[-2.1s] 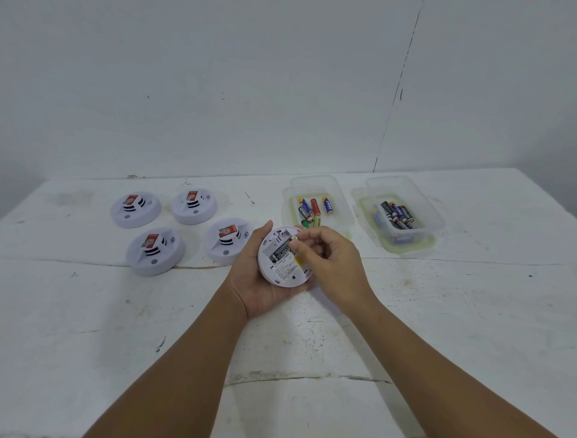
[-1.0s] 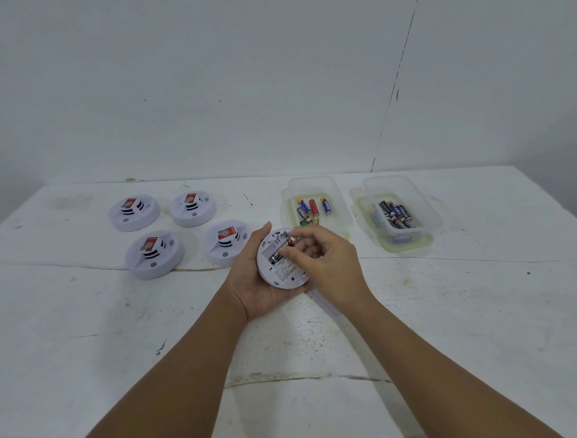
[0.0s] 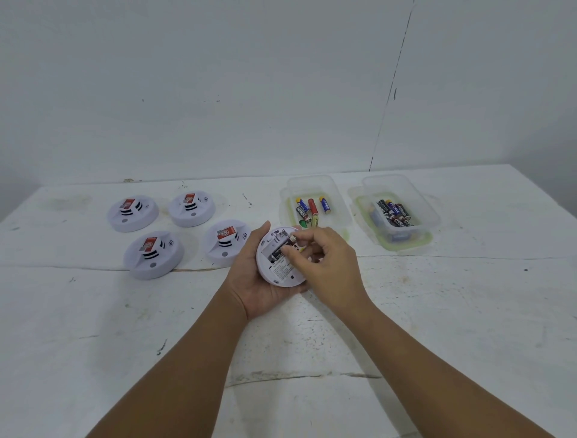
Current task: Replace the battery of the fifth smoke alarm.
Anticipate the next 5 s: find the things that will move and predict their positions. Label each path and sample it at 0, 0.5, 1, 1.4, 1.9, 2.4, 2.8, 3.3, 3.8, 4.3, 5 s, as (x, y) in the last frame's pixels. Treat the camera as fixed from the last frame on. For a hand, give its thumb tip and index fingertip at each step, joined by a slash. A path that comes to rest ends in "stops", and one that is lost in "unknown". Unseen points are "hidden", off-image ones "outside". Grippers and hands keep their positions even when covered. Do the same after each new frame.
black AA battery: (301, 213) (301, 213) (301, 213) (301, 213) (301, 200) (302, 188) (278, 218) (301, 242) (273, 253) stops
left hand: (273, 225)/(309, 237) (273, 226)/(309, 236) (275, 231)/(308, 241) (271, 224)/(297, 231) (268, 224)/(295, 229) (275, 224)/(299, 233) (274, 225)/(301, 231) (271, 225)/(299, 231) (275, 225)/(304, 237) stops
right hand: (288, 249)/(293, 236) (294, 244)/(295, 238) (288, 249)/(286, 248) (311, 217)/(307, 221) (310, 205)/(315, 210) (306, 190)/(316, 190) (279, 222)/(281, 220) (292, 244)/(300, 240) (268, 259)/(270, 239) (269, 254)/(274, 235) (268, 256)/(267, 242)

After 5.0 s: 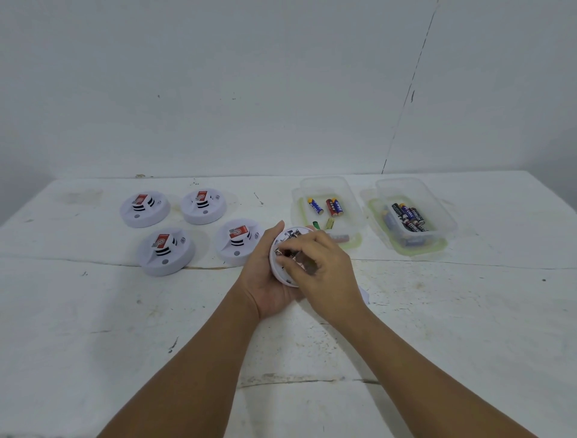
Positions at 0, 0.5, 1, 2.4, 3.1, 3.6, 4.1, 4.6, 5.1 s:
black AA battery: hidden hidden hidden (297, 252) (286, 252) (281, 254) (285, 254) hidden hidden
white mounting plate: (360, 296) (360, 296) (360, 296) (360, 296) (360, 296) (351, 298) (355, 290) (299, 278) (305, 273)
left hand: (290, 224)/(316, 239) (288, 225)/(317, 238) (290, 226)/(318, 239) (293, 230)/(319, 238) (277, 225)/(304, 230) (272, 230)/(301, 231) (278, 229)/(305, 232) (285, 230)/(316, 241) (289, 230)/(315, 238)
right hand: (282, 257)/(281, 242) (286, 257)/(281, 241) (285, 258)/(280, 243) (281, 255)/(306, 240) (327, 261)/(334, 259) (329, 297)/(345, 288) (325, 285)/(343, 250) (283, 274)/(298, 235) (283, 268)/(301, 233)

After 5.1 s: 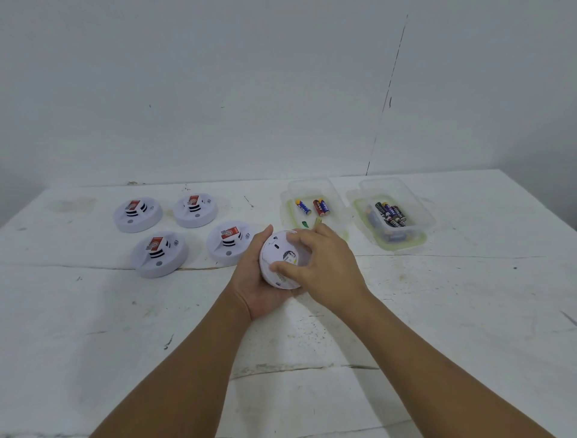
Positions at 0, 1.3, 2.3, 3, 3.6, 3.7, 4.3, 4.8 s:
right hand: (273, 264)/(289, 231) (281, 278)/(290, 235) (277, 273)/(293, 237) (276, 266)/(296, 239) (275, 272)/(295, 235) (273, 269)/(295, 235) (276, 273)/(292, 233) (270, 261)/(290, 234)

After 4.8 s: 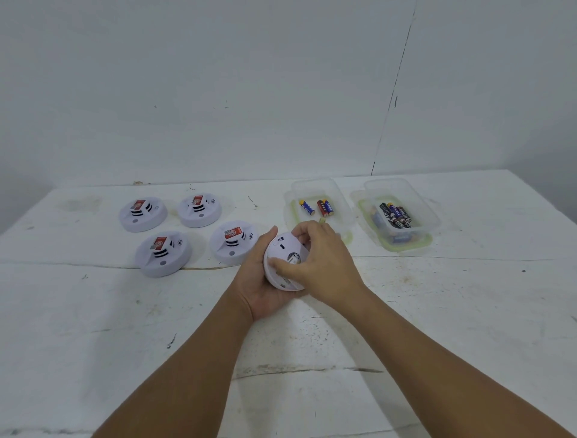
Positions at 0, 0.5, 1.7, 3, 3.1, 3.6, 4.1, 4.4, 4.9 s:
white round smoke alarm: (288, 261) (289, 260) (290, 260) (300, 267) (301, 270) (295, 268) (299, 272) stops
left hand: (281, 230)/(311, 238) (276, 228)/(312, 242) (278, 224)/(316, 240) (283, 272)/(284, 254) (276, 262)/(285, 252) (273, 254)/(285, 255) (274, 260)/(287, 258) stops
right hand: (273, 262)/(293, 235) (283, 266)/(289, 242) (307, 271)/(311, 253) (318, 250)/(305, 244) (317, 248)/(303, 241) (306, 284)/(303, 252) (304, 299)/(309, 249) (305, 301)/(310, 251) (307, 300)/(315, 247)

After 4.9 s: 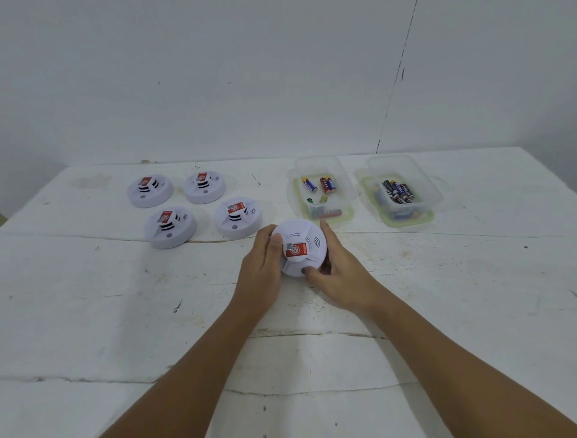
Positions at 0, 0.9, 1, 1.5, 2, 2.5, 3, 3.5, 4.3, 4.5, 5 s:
right hand: (306, 270)/(315, 221) (306, 271)/(314, 225) (307, 272)/(313, 226) (305, 272)/(311, 226) (309, 259)/(315, 222) (317, 255)/(319, 218) stops

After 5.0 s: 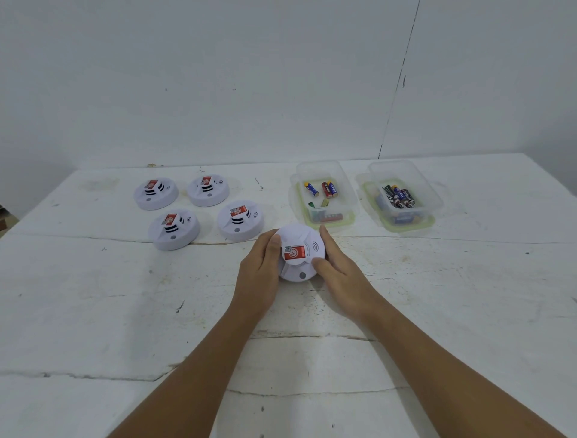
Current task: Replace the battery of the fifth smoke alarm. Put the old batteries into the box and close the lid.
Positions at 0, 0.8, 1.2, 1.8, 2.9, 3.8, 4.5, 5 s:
white round smoke alarm: (298, 253) (261, 202) (254, 166) (264, 182) (269, 184) stops
clear plastic box with colourful batteries: (323, 191) (323, 191) (323, 191) (323, 191) (322, 191) (284, 260) (277, 276) (277, 276)
left hand: (274, 236)/(285, 232) (242, 199)/(251, 192) (240, 166)/(247, 160) (248, 176)/(248, 173) (308, 202)/(305, 229) (241, 241)/(234, 247) (210, 238)/(213, 275) (213, 239)/(215, 276)
right hand: (317, 257)/(322, 223) (255, 216)/(280, 167) (261, 166)/(269, 165) (278, 180)/(274, 181) (339, 209)/(322, 211) (320, 239)/(308, 234) (325, 238)/(320, 223) (329, 204)/(327, 204)

